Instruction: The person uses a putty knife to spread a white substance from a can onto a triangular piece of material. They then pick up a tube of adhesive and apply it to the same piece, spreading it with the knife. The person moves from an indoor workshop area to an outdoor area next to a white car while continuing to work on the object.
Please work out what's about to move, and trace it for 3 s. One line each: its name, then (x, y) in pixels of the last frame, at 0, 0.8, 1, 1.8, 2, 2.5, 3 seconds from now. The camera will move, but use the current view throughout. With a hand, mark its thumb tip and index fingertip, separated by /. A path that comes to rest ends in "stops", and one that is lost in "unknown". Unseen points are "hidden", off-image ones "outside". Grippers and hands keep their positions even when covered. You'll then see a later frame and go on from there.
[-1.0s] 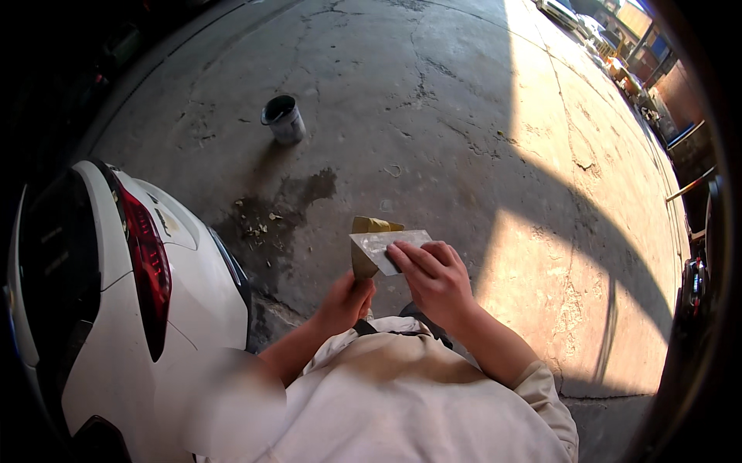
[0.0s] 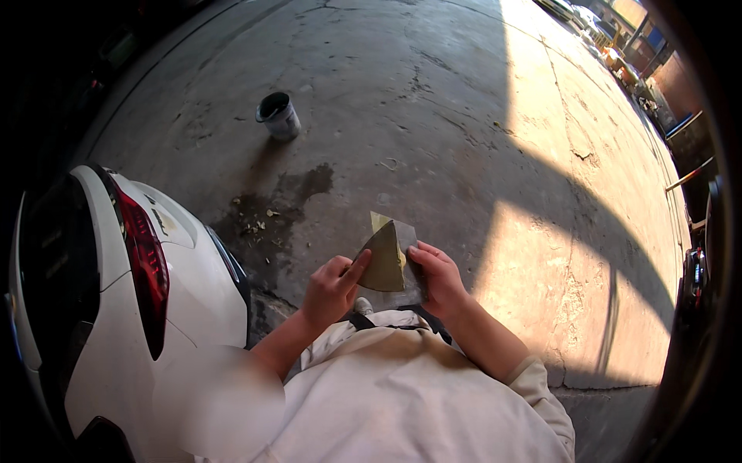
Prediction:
triangular putty knife with yellowish filler: (383, 262) (371, 261) (370, 272) (377, 256) (381, 244) (391, 173) (404, 183)
flat rectangular metal scraper: (406, 252) (393, 247) (415, 248) (427, 239) (426, 240) (421, 183) (436, 162)
left hand: (354, 280)/(370, 251) (362, 293)/(373, 293) (356, 302)/(368, 313) (360, 284)/(368, 296) (368, 271)/(367, 287) (412, 211)/(410, 213) (426, 204)/(426, 212)
right hand: (415, 249)/(400, 246) (424, 263)/(402, 248) (436, 263)/(421, 247) (440, 254)/(432, 235) (440, 252)/(421, 230) (448, 202)/(429, 179) (455, 178)/(438, 159)

